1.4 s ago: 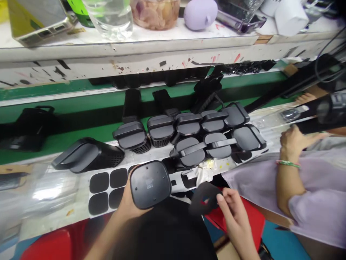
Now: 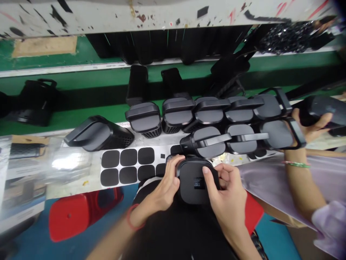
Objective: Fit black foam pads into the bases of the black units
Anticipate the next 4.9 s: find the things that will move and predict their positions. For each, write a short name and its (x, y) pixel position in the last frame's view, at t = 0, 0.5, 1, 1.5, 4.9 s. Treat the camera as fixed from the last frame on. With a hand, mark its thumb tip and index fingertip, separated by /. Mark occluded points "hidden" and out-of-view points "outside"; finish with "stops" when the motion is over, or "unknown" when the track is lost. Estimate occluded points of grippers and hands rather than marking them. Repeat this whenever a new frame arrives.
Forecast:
left hand: (177, 179)/(183, 157) (177, 178)/(184, 157) (194, 205)/(183, 157) (191, 194)/(183, 158) unknown
right hand: (206, 169)/(215, 170) (205, 170)/(215, 171) (205, 169)/(214, 169) (201, 174)/(214, 170) (257, 102)/(276, 85)

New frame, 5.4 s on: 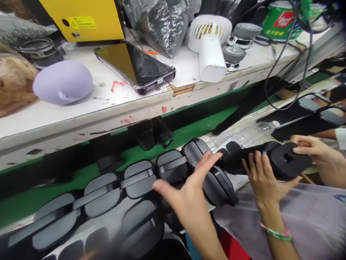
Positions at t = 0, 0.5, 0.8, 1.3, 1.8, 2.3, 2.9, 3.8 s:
right hand: (275, 173)/(265, 153) (283, 188)/(242, 155) outside outside outside/(97, 258) outside/(109, 251) outside outside

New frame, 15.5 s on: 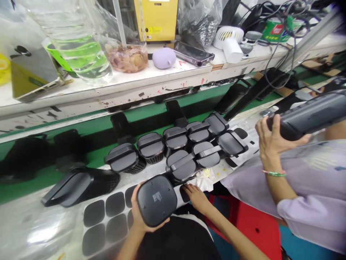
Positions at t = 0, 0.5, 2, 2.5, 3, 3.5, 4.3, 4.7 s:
black speaker unit with handle: (157, 201) (159, 200) (163, 197) (162, 198) (163, 197) (158, 202) (173, 209) (175, 205)
black foam pad with cutout: (185, 194) (185, 194) (185, 194) (185, 194) (185, 194) (189, 195) (164, 211) (162, 206)
crumpled white cloth: (204, 183) (204, 183) (214, 176) (207, 175) (207, 175) (207, 175) (207, 175) hidden
left hand: (164, 214)/(135, 186) (168, 212)/(140, 185) (172, 210)/(145, 182) (171, 211)/(143, 182) (172, 211)/(144, 183) (168, 218)/(139, 186) (183, 235)/(155, 189) (186, 233)/(159, 188)
right hand: (188, 198)/(182, 188) (182, 193)/(181, 188) (216, 173)/(218, 173) (196, 188)/(195, 186) (186, 195)/(182, 188) (192, 195)/(191, 194) (172, 190)/(178, 189) (175, 187)/(183, 187)

